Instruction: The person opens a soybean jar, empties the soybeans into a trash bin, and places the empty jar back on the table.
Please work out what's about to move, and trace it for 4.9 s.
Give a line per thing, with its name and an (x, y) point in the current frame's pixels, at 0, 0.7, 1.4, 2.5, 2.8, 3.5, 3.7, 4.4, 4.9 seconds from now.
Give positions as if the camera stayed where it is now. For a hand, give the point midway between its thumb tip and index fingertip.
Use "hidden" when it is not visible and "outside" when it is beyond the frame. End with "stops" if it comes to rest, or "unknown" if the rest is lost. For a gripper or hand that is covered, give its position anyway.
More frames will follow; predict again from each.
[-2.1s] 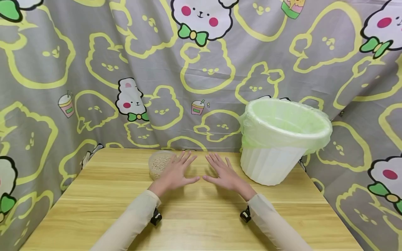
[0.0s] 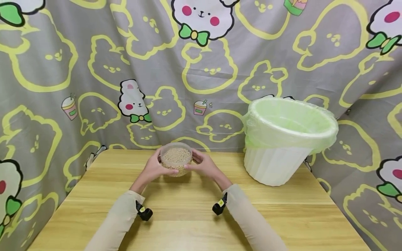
clear plastic jar: (176, 160) (209, 155) (209, 156) (206, 159) (206, 157) (205, 157) (205, 159) (194, 157) (190, 154)
round clear plastic lid: (176, 155) (209, 150) (209, 151) (208, 155) (208, 153) (209, 152) (210, 154) (227, 158) (233, 185)
soybeans: (176, 160) (209, 154) (209, 155) (206, 158) (206, 156) (205, 157) (204, 158) (194, 154) (190, 151)
left hand: (173, 158) (206, 154) (208, 157) (208, 159) (209, 158) (209, 158) (208, 159) (195, 156) (189, 153)
right hand: (185, 157) (212, 155) (212, 152) (208, 153) (208, 152) (205, 149) (205, 152) (222, 158) (229, 184)

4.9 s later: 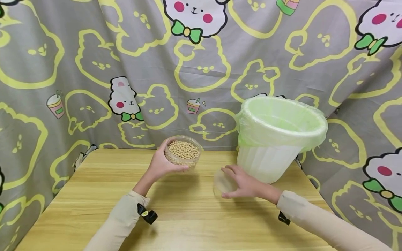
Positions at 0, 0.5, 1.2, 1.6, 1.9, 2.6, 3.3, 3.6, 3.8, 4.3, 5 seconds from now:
clear plastic jar: (183, 153) (182, 151) (183, 151) (183, 149) (183, 149) (193, 125) (223, 102) (230, 98) (232, 97) (238, 97) (241, 95)
round clear plastic lid: (226, 183) (228, 191) (230, 192) stops
soybeans: (183, 151) (182, 148) (183, 148) (183, 147) (183, 146) (193, 123) (224, 101) (231, 97) (233, 97) (240, 99) (244, 99)
right hand: (222, 182) (223, 192) (222, 190) (229, 150) (251, 127) (268, 127) stops

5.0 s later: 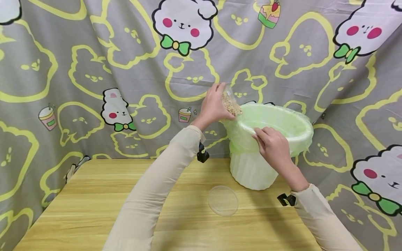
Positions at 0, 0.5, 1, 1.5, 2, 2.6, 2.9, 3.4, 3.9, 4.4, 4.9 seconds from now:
clear plastic jar: (229, 102) (230, 101) (231, 101) (233, 100) (235, 100) (238, 101) (240, 100) (242, 100) (244, 100) (247, 101) (250, 102)
soybeans: (232, 107) (233, 107) (235, 108) (237, 109) (238, 110) (239, 110) (241, 109) (241, 112) (243, 112) hidden hidden
left hand: (232, 100) (233, 99) (235, 100) (236, 99) (237, 99) (239, 98) (240, 97) (241, 96) (244, 96) (246, 94) (252, 94)

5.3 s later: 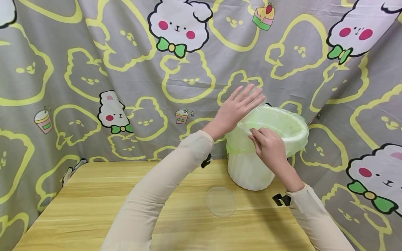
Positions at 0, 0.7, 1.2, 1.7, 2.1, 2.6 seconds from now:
clear plastic jar: (248, 105) (250, 95) (249, 101) (247, 98) (214, 105) (176, 149)
left hand: (253, 98) (250, 91) (252, 94) (247, 94) (212, 107) (173, 150)

